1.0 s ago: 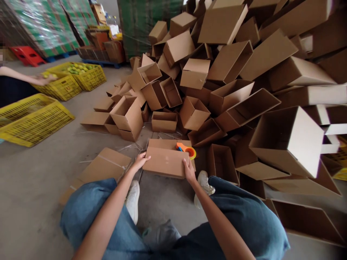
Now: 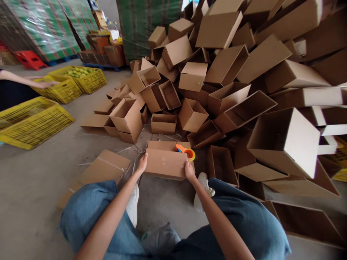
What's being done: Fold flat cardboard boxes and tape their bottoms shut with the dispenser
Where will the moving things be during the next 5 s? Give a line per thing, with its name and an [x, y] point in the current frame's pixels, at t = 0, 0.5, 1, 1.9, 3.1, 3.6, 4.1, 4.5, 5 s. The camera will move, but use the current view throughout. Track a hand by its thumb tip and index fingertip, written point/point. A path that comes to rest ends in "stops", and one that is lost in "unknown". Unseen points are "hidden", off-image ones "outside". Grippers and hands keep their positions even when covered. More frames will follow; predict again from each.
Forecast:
assembled brown cardboard box: [166, 164] [166, 164] [166, 164] [165, 164] [165, 164] [164, 163] [173, 141] [177, 138] [179, 148]
right hand: [186, 158]/[184, 157] [186, 158]/[184, 158] [186, 158]/[184, 158] [186, 158]/[184, 158] [187, 158]/[185, 158] [185, 159]/[184, 162] [218, 153]/[200, 151] [248, 152]/[208, 150] [212, 167]/[207, 159]

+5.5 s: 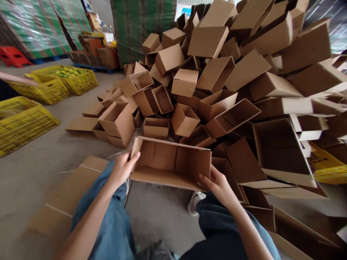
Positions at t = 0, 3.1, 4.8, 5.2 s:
assembled brown cardboard box: [170, 163] [236, 40] stops
stack of flat cardboard boxes: [161, 172] [161, 172] [161, 162] [161, 165]
left hand: [140, 154]/[137, 160] [159, 183]/[155, 167] unknown
right hand: [199, 174]/[198, 169] [190, 179]/[187, 177] [184, 170]/[183, 174] unknown

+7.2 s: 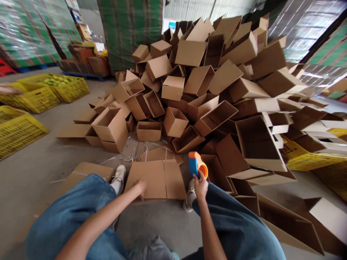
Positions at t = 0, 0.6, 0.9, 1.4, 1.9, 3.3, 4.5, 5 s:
orange and blue tape dispenser: [197, 166] [196, 166] [197, 168] [198, 169] [184, 173] [174, 170] stops
foldable brown cardboard box: [156, 180] [160, 175] [158, 171] [158, 165] [149, 173] [148, 179] [157, 184] [155, 184]
left hand: [149, 200]/[146, 191] [146, 193]/[141, 190] [148, 182]/[142, 184] [148, 171]/[141, 176] [142, 169]/[135, 178] [142, 185]/[139, 196] [139, 174]/[132, 164] [133, 174]/[134, 161]
right hand: [195, 175]/[197, 171] [194, 175]/[196, 172] [196, 176]/[199, 173] [195, 177]/[197, 175] [184, 180]/[185, 177] [157, 176]/[157, 178] [169, 181]/[169, 176] [178, 201]/[177, 211]

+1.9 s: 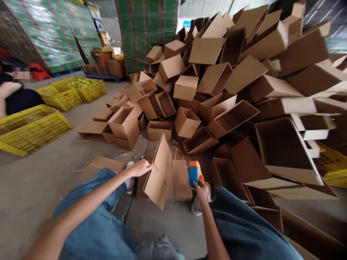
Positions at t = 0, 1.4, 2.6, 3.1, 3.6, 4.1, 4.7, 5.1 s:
orange and blue tape dispenser: [195, 175] [185, 171] stops
foldable brown cardboard box: [159, 171] [158, 176] [167, 182] [165, 182] [161, 180] [162, 181] stops
left hand: [152, 166]/[146, 174] [152, 182]/[149, 191] [149, 170]/[143, 160] [144, 170]/[145, 158] [135, 185]/[139, 172] [137, 186]/[139, 173] [139, 175]/[140, 174] [139, 176]/[139, 171]
right hand: [195, 181]/[196, 179] [166, 174]/[167, 176] [178, 180]/[179, 176] [188, 201]/[186, 212] [187, 184]/[184, 189] [190, 187]/[186, 186] [186, 190]/[184, 186] [184, 190]/[183, 186]

